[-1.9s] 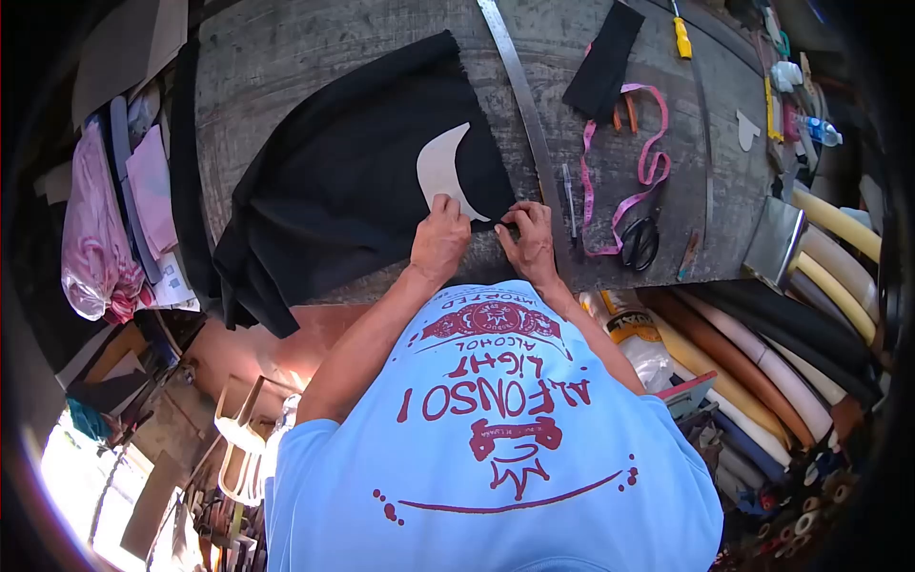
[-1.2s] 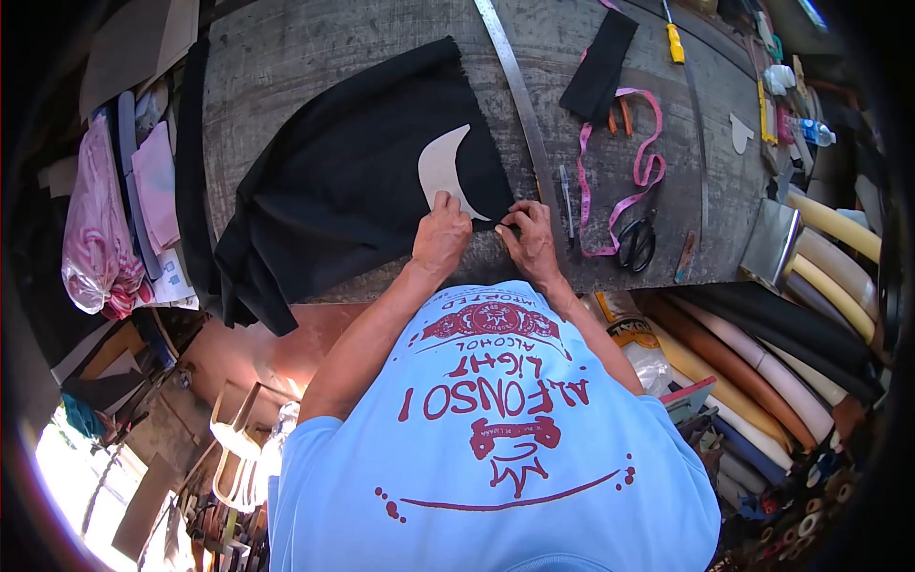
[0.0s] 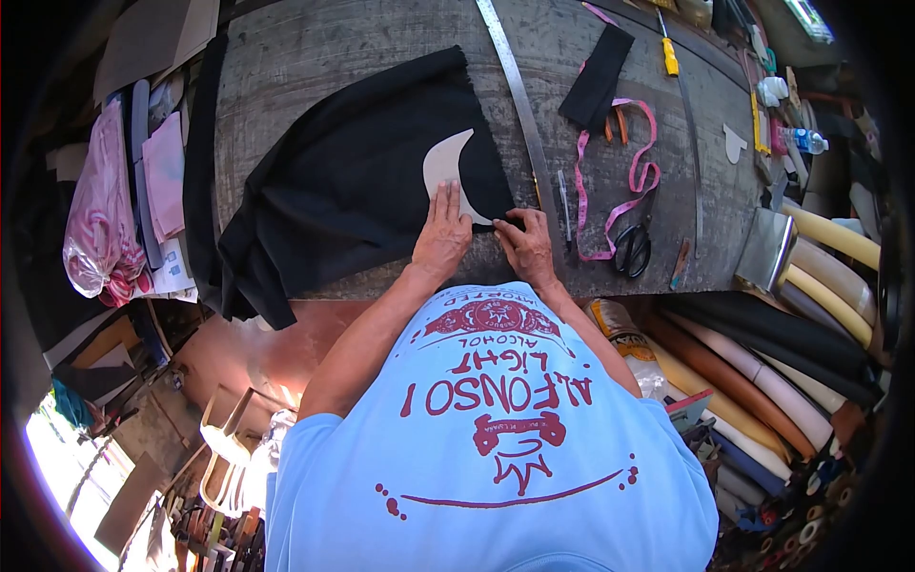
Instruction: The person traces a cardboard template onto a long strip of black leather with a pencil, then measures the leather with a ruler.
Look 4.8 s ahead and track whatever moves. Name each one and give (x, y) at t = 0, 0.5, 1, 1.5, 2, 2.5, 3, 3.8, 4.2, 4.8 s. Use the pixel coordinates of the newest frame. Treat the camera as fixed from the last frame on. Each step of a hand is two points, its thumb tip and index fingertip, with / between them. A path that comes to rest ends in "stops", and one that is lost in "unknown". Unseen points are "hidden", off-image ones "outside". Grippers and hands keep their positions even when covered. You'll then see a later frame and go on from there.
crescent cardboard template: (442, 173) (442, 176) (441, 179) (440, 184) (440, 185) (453, 170) (454, 166) (452, 154) stops
large black fabric sheet: (363, 177) (363, 177) (363, 177) (363, 177) (358, 178) (372, 180) (376, 180) (385, 181) stops
left hand: (460, 229)/(454, 220) (455, 239)/(455, 227) (455, 246)/(460, 204) (367, 267)/(371, 256) (379, 225)/(381, 209) (425, 222)/(433, 207) (448, 223)/(451, 220) (478, 247)/(454, 213) (473, 264)/(454, 232) (468, 255)/(459, 230)
right hand: (502, 234)/(498, 221) (503, 242)/(501, 225) (474, 229)/(460, 210) (465, 211)/(445, 183) (472, 212)/(445, 179) (472, 214)/(447, 177) (469, 217)/(455, 166) (469, 211)/(453, 165) (469, 208)/(453, 165) (472, 214)/(460, 168)

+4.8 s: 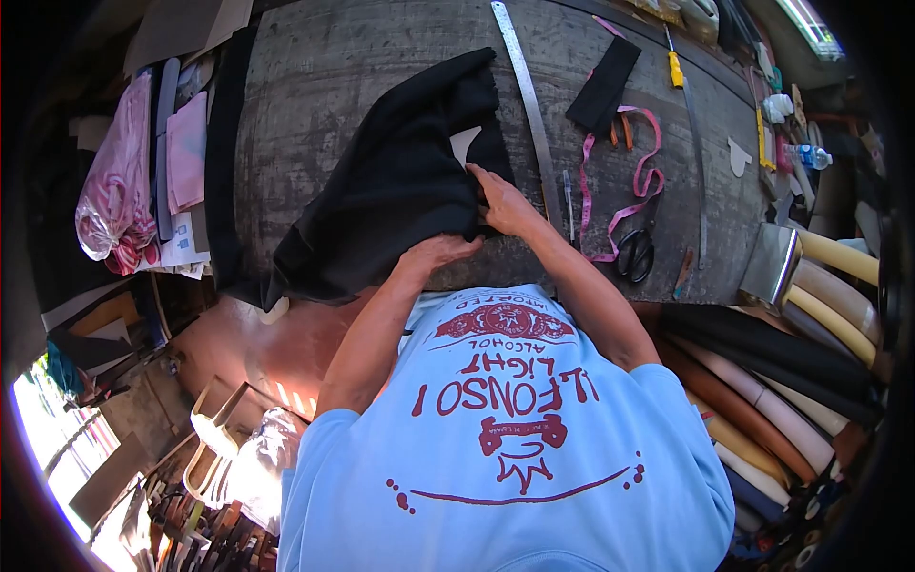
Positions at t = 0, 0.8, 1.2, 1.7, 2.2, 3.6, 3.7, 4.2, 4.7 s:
crescent cardboard template: (462, 149) (460, 151) (449, 173) stops
large black fabric sheet: (400, 174) (385, 188) (355, 173) (363, 173) stops
left hand: (472, 250)/(466, 227) (294, 266)/(266, 251) (199, 225)/(186, 214) (236, 212)/(216, 180) (378, 234)/(360, 193) (304, 175)/(292, 167) (317, 169)/(307, 163) (354, 181)/(324, 159) (328, 202)/(306, 178)

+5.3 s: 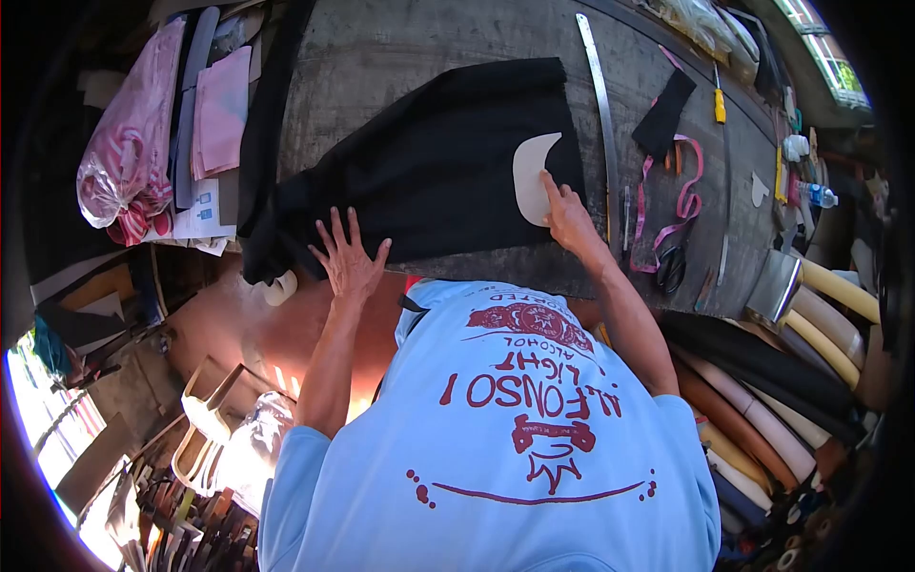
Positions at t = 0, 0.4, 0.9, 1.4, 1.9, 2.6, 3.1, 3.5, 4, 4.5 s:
crescent cardboard template: (529, 177) (528, 176) (529, 177) (529, 177) (529, 177) (529, 177) (529, 174) (530, 171) (518, 170) (495, 167)
left hand: (380, 243)/(349, 211) (416, 186)/(406, 166) (358, 150)/(344, 133) (354, 134)/(342, 127) (461, 193)/(461, 157) unknown
right hand: (550, 217)/(546, 173) (550, 218)/(547, 173) (423, 256)/(402, 231) (395, 264)/(386, 252) (452, 253)/(453, 227) (605, 261)/(610, 245) (538, 189)/(549, 174) (528, 187)/(547, 178) (526, 180)/(532, 175) (491, 183)/(498, 183)

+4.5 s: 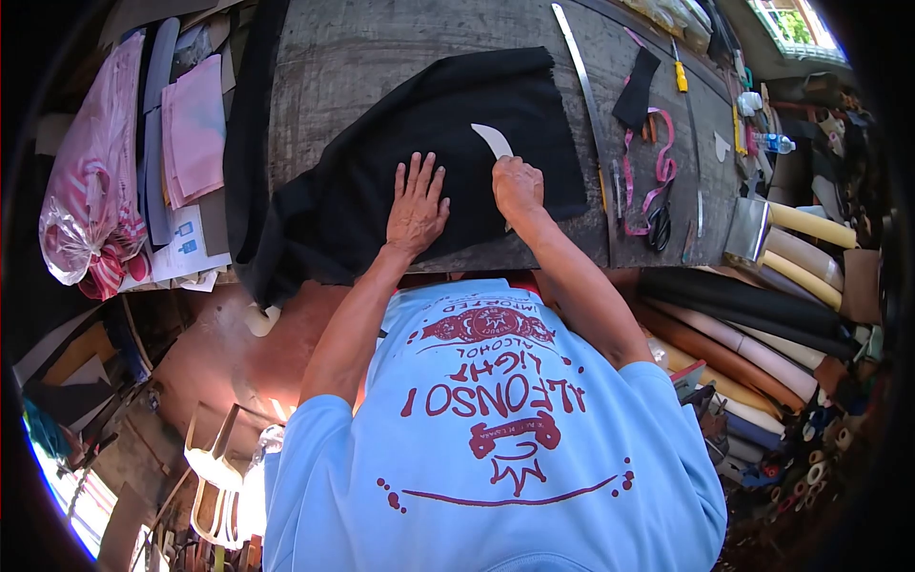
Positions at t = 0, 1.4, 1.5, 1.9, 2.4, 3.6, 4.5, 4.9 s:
crescent cardboard template: (502, 154) (500, 173) stops
steel ruler: (593, 122) (593, 122) (593, 122) (593, 122) (593, 122) (595, 119) (474, 215) (455, 227)
left hand: (444, 201)/(441, 170) (496, 191)/(470, 132) (497, 193)/(470, 132) (495, 195)/(470, 132) (494, 193)/(473, 130) (493, 194)/(464, 130) (416, 166)/(409, 128) (435, 182)/(427, 143)
right hand: (499, 170)/(505, 170) (608, 230)/(619, 212) (606, 233)/(618, 214) (611, 233)/(621, 216) (690, 230)/(694, 229) (617, 229)/(627, 223) (512, 358)/(515, 355) (495, 362)/(501, 364)

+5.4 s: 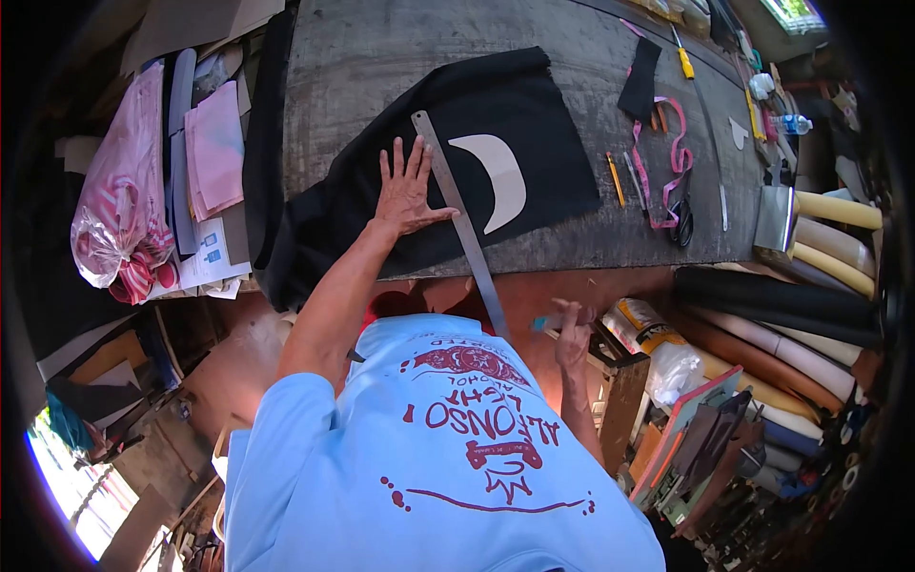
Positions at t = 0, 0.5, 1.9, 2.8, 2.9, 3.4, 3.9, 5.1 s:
steel ruler: (461, 220) (458, 211) (458, 213) (457, 217) (466, 225) (573, 123) (557, 113) (560, 111)
small teal-tipped cutting knife: (549, 323) (448, 134) (449, 162) hidden hidden hidden hidden hidden
right hand: (569, 304)/(555, 303) (459, 134)/(456, 129) (452, 159)/(453, 155) (491, 326)/(502, 313) (517, 332)/(530, 317) (667, 174)/(666, 155) (628, 107)/(617, 89) (620, 102)/(610, 83)

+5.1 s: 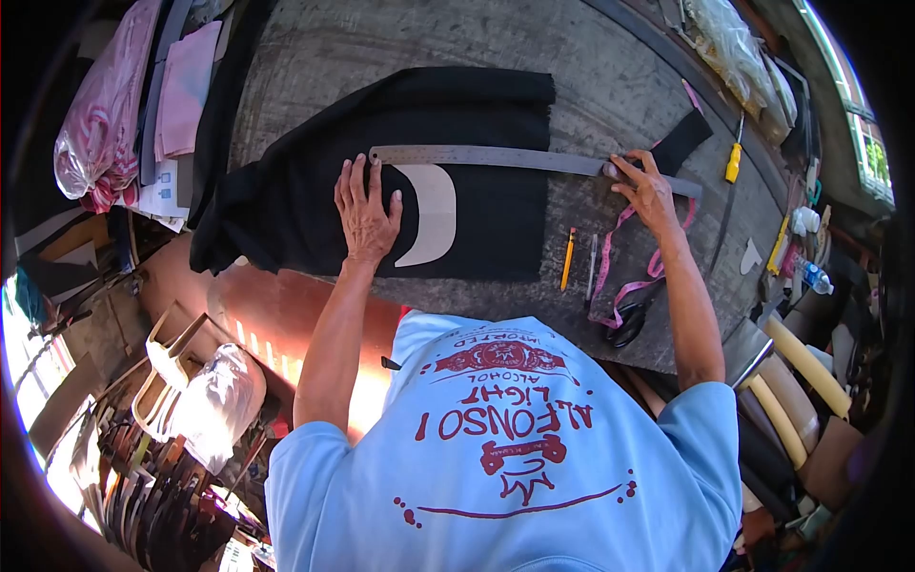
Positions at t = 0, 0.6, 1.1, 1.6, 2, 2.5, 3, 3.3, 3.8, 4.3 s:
crescent cardboard template: (436, 212) (436, 212) (436, 212) (436, 212) (436, 212) (436, 212) (436, 212) (436, 212) (455, 232) (463, 246)
steel ruler: (543, 160) (486, 166) (425, 162) (425, 177) (474, 165) (542, 177) (669, 231) (682, 314) (731, 322) (731, 322)
small teal-tipped cutting knife: hidden (392, 135) (367, 144) (357, 154) (436, 152) hidden hidden hidden hidden (671, 349)
rectangular black fabric piece: hidden hidden hidden hidden hidden hidden (475, 214) (466, 221) (480, 226) (489, 245)
left hand: (396, 194)/(376, 161) (476, 161)/(408, 152) (487, 162)/(397, 150) (490, 161)/(407, 139) (491, 162)/(406, 148) (473, 176)/(399, 159) (511, 266)/(491, 221) (521, 283)/(506, 234) (519, 279)/(527, 265) (532, 310)/(526, 285)
right hand: (618, 182)/(618, 155) (415, 133)/(405, 123) (392, 143)/(381, 134) (380, 151)/(375, 145) (447, 149)/(435, 141) (583, 164)/(578, 152) (672, 249)/(680, 246) (668, 305)/(673, 308) (661, 311)/(679, 301) (566, 310)/(576, 290)

